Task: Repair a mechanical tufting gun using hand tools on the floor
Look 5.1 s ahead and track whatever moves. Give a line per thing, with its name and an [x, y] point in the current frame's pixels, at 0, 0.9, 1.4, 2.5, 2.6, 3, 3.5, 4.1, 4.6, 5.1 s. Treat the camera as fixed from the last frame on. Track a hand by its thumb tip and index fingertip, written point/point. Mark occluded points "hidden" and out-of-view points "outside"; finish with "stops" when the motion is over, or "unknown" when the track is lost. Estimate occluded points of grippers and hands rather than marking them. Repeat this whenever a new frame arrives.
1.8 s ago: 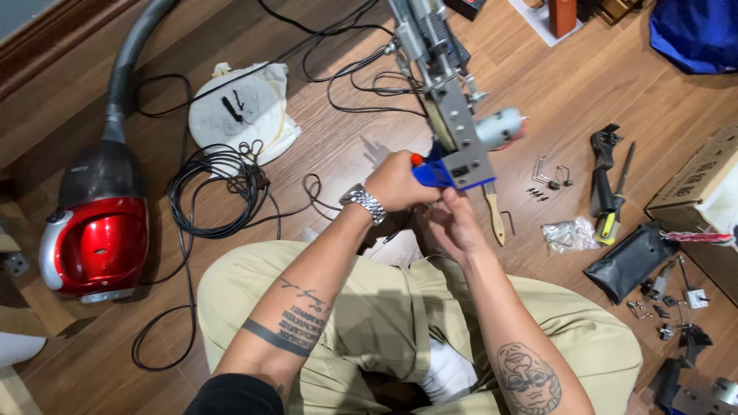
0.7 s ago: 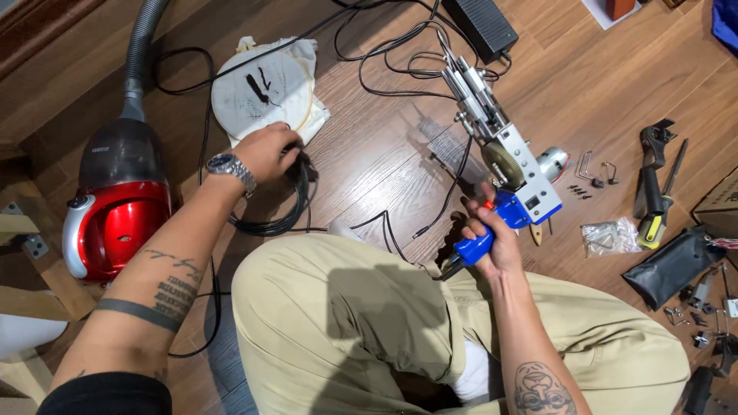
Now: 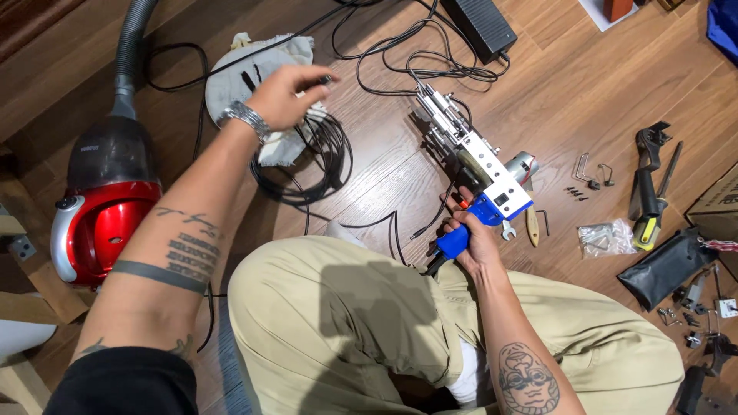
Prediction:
blue-handled metal tufting gun: [480, 171] [486, 114] [480, 106] [454, 90] [455, 90] [449, 92] [459, 99] [506, 117] [497, 108] [497, 117]
coiled black cable: [302, 159] [308, 164] [308, 172] [313, 180] [313, 179] [314, 181] [318, 179] [296, 169] stops
black power adapter cord with plug: [404, 92] [404, 92] [406, 91] [381, 84] [381, 83] [378, 82] [386, 75] [392, 68] stops
left hand: [328, 90]/[340, 78] [383, 179]/[376, 172] [384, 171]/[386, 168] [375, 154]/[375, 156] [376, 154]/[374, 158] [381, 160]/[380, 157] [373, 161]/[373, 153] [408, 149]/[400, 130] [509, 187]/[494, 141] [509, 200]/[484, 182]
right hand: [457, 218]/[463, 188] [442, 152]/[458, 134] [437, 145]/[451, 126] [405, 135]/[416, 126] [406, 137]/[417, 129] [403, 139]/[410, 129] [438, 142]/[442, 129] [554, 162]/[483, 176] [542, 166]/[468, 168] [522, 169]/[463, 167]

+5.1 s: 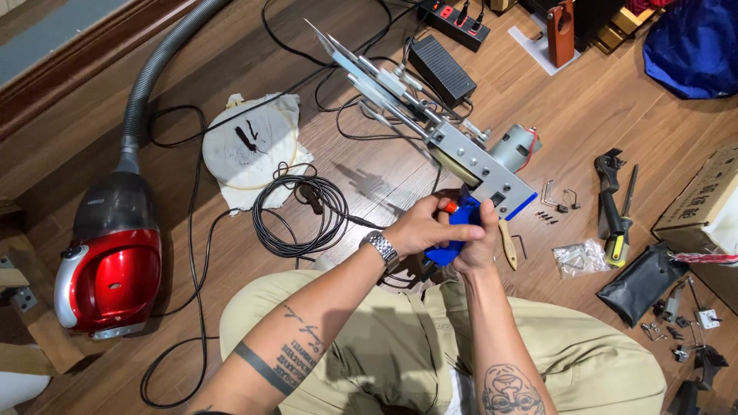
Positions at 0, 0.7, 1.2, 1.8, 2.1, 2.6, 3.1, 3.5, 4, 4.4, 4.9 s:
blue-handled metal tufting gun: [467, 159] [465, 165] [470, 163] [461, 165] [460, 179] [465, 186] [461, 184] [459, 183] [459, 183] [453, 181] [452, 179]
left hand: [482, 231]/[461, 215] [475, 232]/[460, 214] [473, 235]/[461, 215] [462, 272]/[472, 218] [459, 288]/[468, 238] [447, 288]/[456, 263] [451, 288]/[459, 263] [450, 288]/[461, 259] [456, 284]/[466, 255] [460, 285]/[457, 271] [461, 292]/[459, 276]
right hand: [494, 203]/[443, 203] [492, 205]/[451, 215] [484, 208]/[454, 209] [459, 235]/[468, 241] [459, 231]/[469, 236] [453, 210]/[459, 210] [456, 212]/[463, 209] [454, 213]/[462, 209] [453, 215]/[463, 209] [448, 228]/[464, 218] [446, 243]/[467, 229]

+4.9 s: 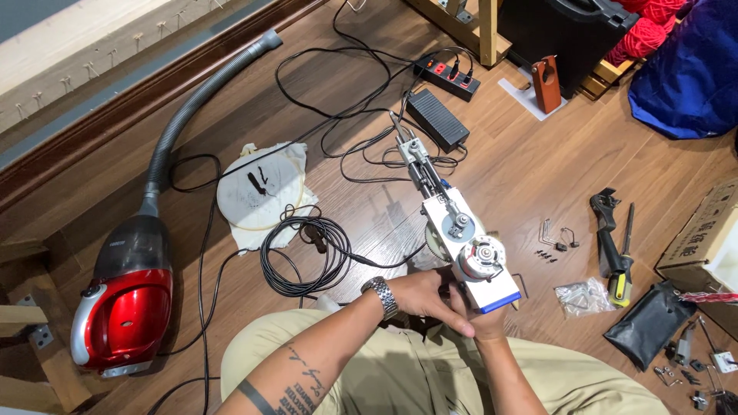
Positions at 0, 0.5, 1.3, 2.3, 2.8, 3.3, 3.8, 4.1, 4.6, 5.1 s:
blue-handled metal tufting gun: [452, 224] [483, 208] [554, 185] [536, 181] [524, 184] [456, 198] [428, 213] [432, 210] [394, 243] [406, 253]
left hand: [463, 332]/[461, 316] [467, 310]/[468, 272] [392, 314]/[408, 294] [360, 256]/[359, 250] [370, 269]/[365, 236] [493, 245]/[460, 225] [446, 254]/[425, 248] [443, 252]/[424, 244] [442, 258]/[432, 241] [425, 244]/[426, 243]
right hand: [450, 284]/[469, 270] [530, 254]/[461, 249] [571, 237]/[513, 213] [561, 234]/[503, 213] [550, 236]/[492, 217] [465, 251]/[444, 259] [421, 271]/[409, 262] [411, 260]/[406, 251] [427, 267]/[427, 248] [423, 271]/[421, 253]

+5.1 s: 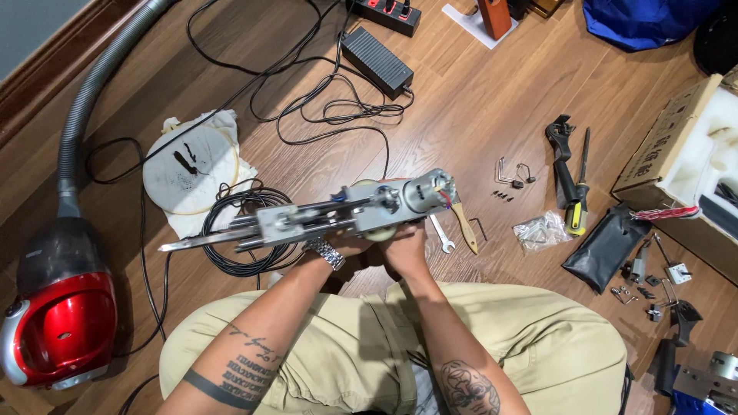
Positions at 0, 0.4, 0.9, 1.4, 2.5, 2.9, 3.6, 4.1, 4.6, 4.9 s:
blue-handled metal tufting gun: [360, 212] [376, 191] [399, 185] [404, 194] [411, 196] [410, 199] [409, 192] stops
left hand: [378, 200]/[381, 198] [415, 217]/[378, 203] [399, 226]/[382, 203] [398, 232]/[384, 206] [398, 232]/[386, 205] [398, 235]/[388, 207] [410, 188]/[408, 151] [428, 185]/[425, 171] stops
right hand: [378, 228]/[377, 210] [360, 251]/[356, 234] [435, 226]/[442, 220] [430, 229]/[438, 220] [444, 206]/[447, 201] [448, 180]/[446, 142] [443, 175]/[434, 168] [450, 174]/[446, 163] stops

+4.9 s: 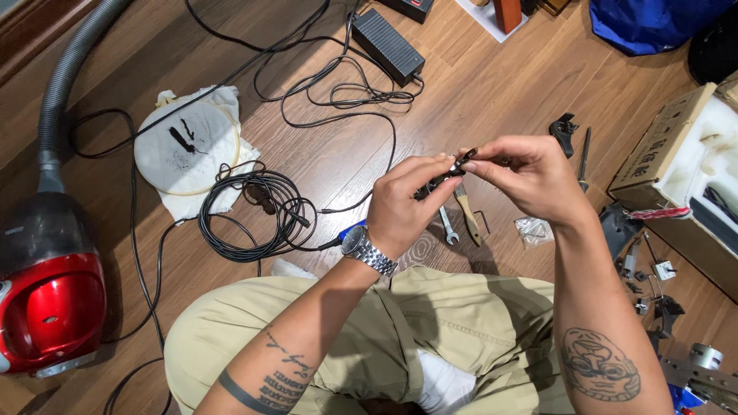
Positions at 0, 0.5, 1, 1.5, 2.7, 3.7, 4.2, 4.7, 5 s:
black handle with ring bracket: [564, 136] [564, 136] [564, 136] [564, 136] [564, 136] [564, 136] [564, 136] [582, 145] [614, 137]
left hand: [456, 180]/[454, 163] [453, 183]/[451, 169] [456, 182]/[453, 169] [456, 180]/[450, 163] [451, 180]/[468, 154] [450, 179]/[463, 158] [449, 174]/[464, 153] [438, 161]/[450, 131] [421, 112]/[427, 94]
right hand: [472, 168]/[470, 161] [472, 162]/[465, 155] [475, 165]/[466, 158] [468, 160]/[463, 151] [451, 199]/[465, 169] [449, 202]/[467, 165] [559, 174]/[563, 164] [551, 176]/[561, 174] [568, 171]/[576, 168]

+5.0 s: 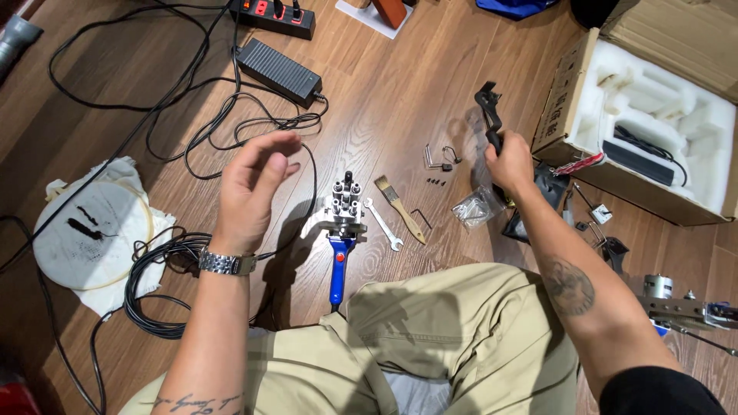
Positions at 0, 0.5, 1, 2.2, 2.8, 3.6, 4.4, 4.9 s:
black handle with ring bracket: [492, 124] [449, 230] [341, 402] [269, 363] [287, 352] [338, 288] [300, 256] [323, 285]
left hand: [282, 155]/[290, 130] [264, 164]/[288, 198] [334, 212]/[332, 191] [348, 237]/[325, 176] [356, 240]/[329, 179] [347, 224]/[322, 165] [300, 227]/[277, 154] [334, 251]/[326, 179]
right hand: [490, 148]/[499, 142] [438, 203]/[432, 210] [394, 260]/[374, 250] [348, 262]/[330, 258] [349, 270]/[332, 269] [382, 258]/[377, 249] [382, 220]/[367, 194] [346, 234]/[362, 187]

